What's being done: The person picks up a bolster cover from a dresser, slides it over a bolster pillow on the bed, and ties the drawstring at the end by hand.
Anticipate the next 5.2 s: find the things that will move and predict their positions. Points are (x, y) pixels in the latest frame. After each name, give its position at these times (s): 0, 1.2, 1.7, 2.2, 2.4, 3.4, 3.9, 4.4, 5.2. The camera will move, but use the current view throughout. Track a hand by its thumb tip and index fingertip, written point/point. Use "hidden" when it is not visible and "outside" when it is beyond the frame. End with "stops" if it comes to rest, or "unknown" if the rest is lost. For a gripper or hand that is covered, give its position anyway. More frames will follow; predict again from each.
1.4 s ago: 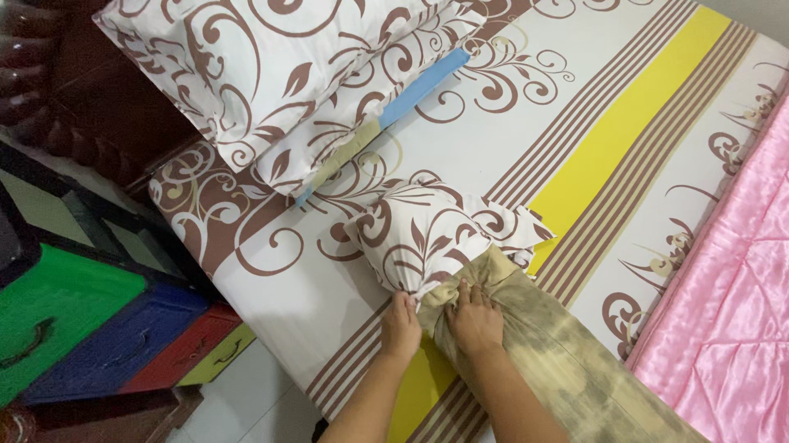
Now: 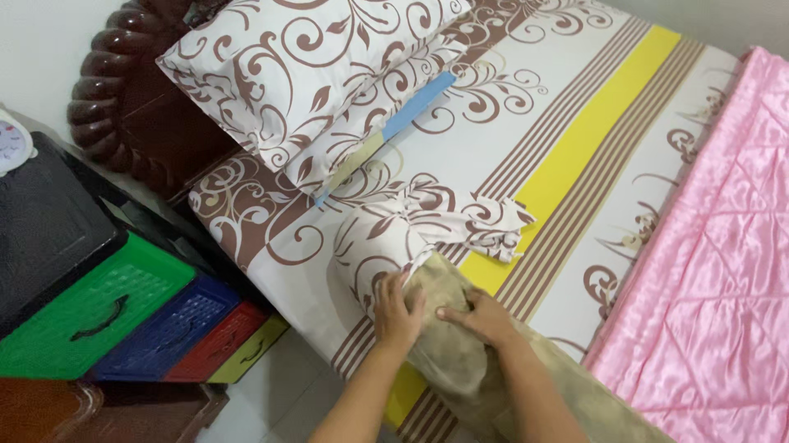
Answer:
white and brown floral bolster cover: (394, 240) (377, 264) (378, 263) (408, 248) (408, 242) (422, 255) (419, 254) (401, 259) (369, 273)
olive-beige bolster pillow: (518, 363) (527, 428) (525, 416) (558, 390) (564, 376) (587, 374) (573, 374) (569, 418) outside
left hand: (424, 294)/(405, 272) (426, 326)/(422, 319) (440, 352)/(432, 321) (396, 329)/(392, 328) (403, 312)/(400, 309) (458, 350)/(455, 342) (459, 359)/(453, 343) (448, 346)/(425, 319) (426, 326)/(411, 321)
right hand: (437, 312)/(465, 291) (420, 364)/(425, 327) (433, 340)/(438, 319) (451, 314)/(463, 303) (435, 358)/(465, 295) (470, 328)/(484, 297) (516, 291)/(550, 282) (468, 358)/(499, 323) (435, 429)/(471, 366)

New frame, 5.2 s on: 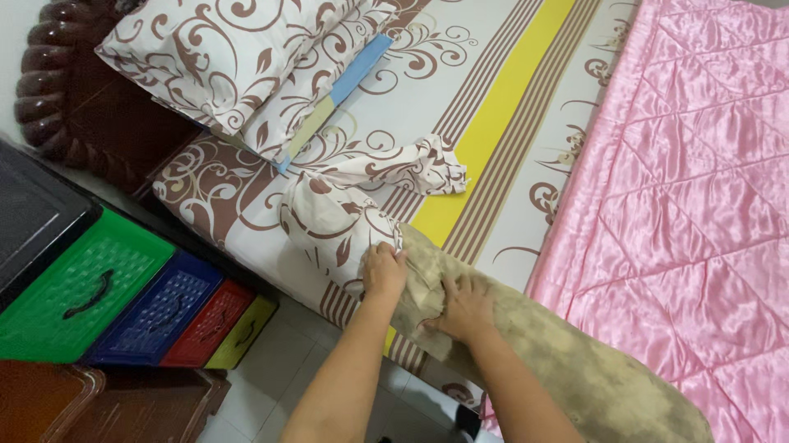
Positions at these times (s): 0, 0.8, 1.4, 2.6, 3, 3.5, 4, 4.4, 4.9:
white and brown floral bolster cover: (345, 215) (345, 218) (360, 229) (401, 185) (405, 182) (405, 188) (400, 180) (379, 199) (369, 203)
olive-beige bolster pillow: (536, 342) (510, 329) (513, 325) (557, 259) (551, 249) (551, 245) (523, 260) (483, 284) (483, 303)
left hand: (405, 253)/(391, 252) (405, 258)/(403, 245) (459, 294)/(456, 283) (434, 248)/(423, 239) (418, 239)/(411, 231) (439, 265)/(438, 270) (463, 250)/(457, 260) (424, 269)/(410, 268) (415, 266)/(399, 242)
right hand: (425, 330)/(448, 274) (436, 324)/(423, 278) (449, 300)/(446, 280) (473, 266)/(491, 218) (484, 243)/(489, 218) (487, 233)/(496, 221) (478, 213)/(486, 211) (465, 223)/(477, 212) (455, 276)/(470, 258)

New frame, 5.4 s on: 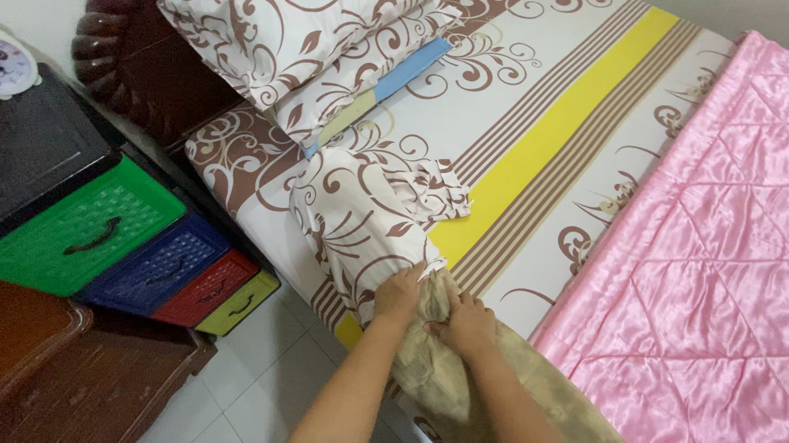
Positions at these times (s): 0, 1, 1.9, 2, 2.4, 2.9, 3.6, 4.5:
white and brown floral bolster cover: (364, 224) (351, 242) (393, 215) (394, 215) (403, 215) (398, 223) (551, 104) (480, 185)
olive-beige bolster pillow: (481, 369) (488, 375) (540, 348) (541, 343) (545, 336) (538, 337) (585, 304) (478, 348)
left hand: (421, 283)/(420, 262) (421, 339)/(420, 323) (408, 303)/(405, 294) (412, 295)/(408, 287) (449, 300)/(443, 298) (454, 308)/(441, 309) (514, 217)/(516, 214) (456, 291)/(448, 270)
right hand: (425, 331)/(450, 285) (423, 332)/(434, 314) (461, 330)/(480, 286) (468, 316)/(480, 284) (481, 290)/(490, 284) (483, 299)/(487, 288) (580, 237)/(588, 238) (511, 313)/(544, 322)

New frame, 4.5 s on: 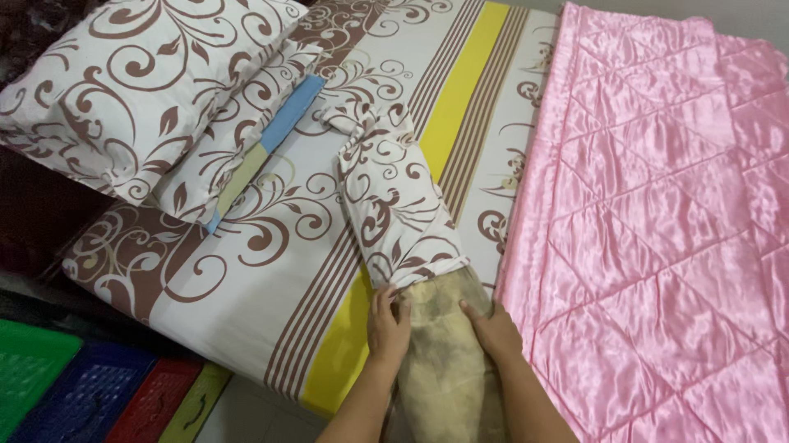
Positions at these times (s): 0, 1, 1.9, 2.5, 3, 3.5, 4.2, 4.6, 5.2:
white and brown floral bolster cover: (394, 199) (355, 207) (325, 226) (328, 250) (386, 226) (403, 211) (417, 207) (420, 215) (403, 234)
olive-beige bolster pillow: (446, 351) (393, 370) (381, 393) (389, 410) (438, 395) (476, 383) (482, 371) (490, 375) (487, 394)
left hand: (407, 305)/(393, 288) (368, 303)/(362, 279) (362, 315)/(368, 306) (378, 356)/(378, 334) (374, 339)/(367, 312) (416, 315)/(407, 297) (414, 292)/(413, 288) (440, 332)/(440, 335) (428, 374)/(416, 365)
right hand: (462, 306)/(496, 302) (376, 362)/(403, 308) (353, 363)/(367, 323) (367, 356)/(374, 343) (450, 332)/(455, 325) (418, 350)/(463, 314) (469, 314)/(481, 315) (480, 308)/(492, 312) (464, 319)/(479, 307)

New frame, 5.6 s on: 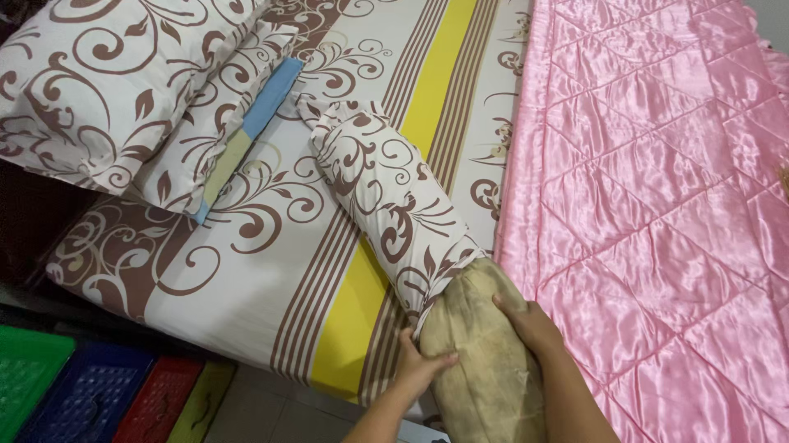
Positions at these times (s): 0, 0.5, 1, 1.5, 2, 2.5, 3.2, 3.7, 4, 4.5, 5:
white and brown floral bolster cover: (392, 203) (360, 173) (337, 173) (312, 164) (319, 181) (321, 209) (379, 170) (398, 167) (402, 161) (413, 176) (400, 188)
olive-beige bolster pillow: (483, 351) (429, 312) (407, 313) (387, 321) (400, 341) (426, 357) (463, 317) (488, 310) (492, 309) (510, 317) (504, 316)
left hand: (457, 358)/(411, 331) (381, 303)/(370, 292) (365, 290)/(355, 280) (349, 250)/(329, 242) (368, 272)/(366, 262) (389, 324)/(388, 311) (398, 301)/(386, 279) (428, 263)/(413, 258) (430, 263)/(423, 257) (470, 305)/(465, 310) (444, 321)/(435, 309)
right hand: (499, 301)/(523, 310) (438, 246)/(450, 258) (404, 270)/(440, 253) (352, 323)/(384, 264) (368, 322)/(381, 281) (386, 312)/(400, 294) (457, 268)/(472, 262) (453, 286)/(483, 260) (477, 264)/(492, 258) (495, 255)/(500, 253) (463, 283)/(480, 265)

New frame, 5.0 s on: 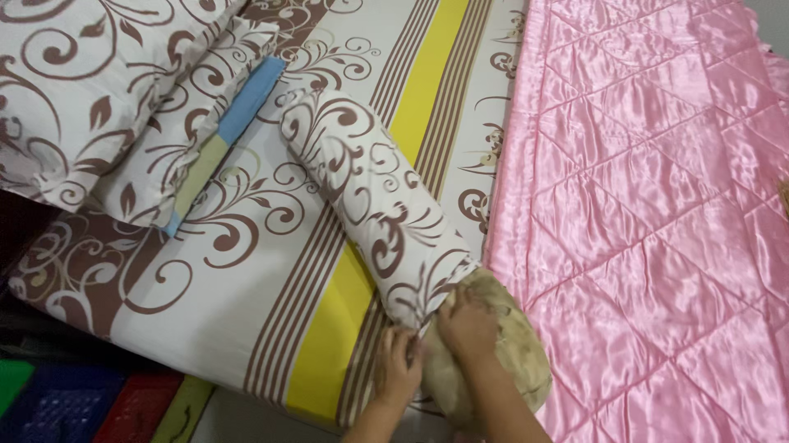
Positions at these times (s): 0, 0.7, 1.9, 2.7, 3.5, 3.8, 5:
white and brown floral bolster cover: (376, 203) (338, 221) (312, 254) (368, 244) (407, 219) (417, 197) (355, 254)
olive-beige bolster pillow: (487, 338) (423, 374) (411, 423) (438, 399) (489, 375) (493, 362) (455, 407)
left hand: (423, 343)/(415, 329) (372, 367)/(369, 353) (398, 359)/(399, 349) (400, 389)/(393, 361) (417, 339)/(412, 324) (431, 321)/(431, 309) (409, 383)/(403, 365)
right hand: (445, 302)/(463, 282) (425, 346)/(462, 339) (382, 393)/(402, 355) (470, 345)/(490, 336) (494, 358)/(509, 332) (527, 323)/(536, 329) (450, 413)/(458, 397)

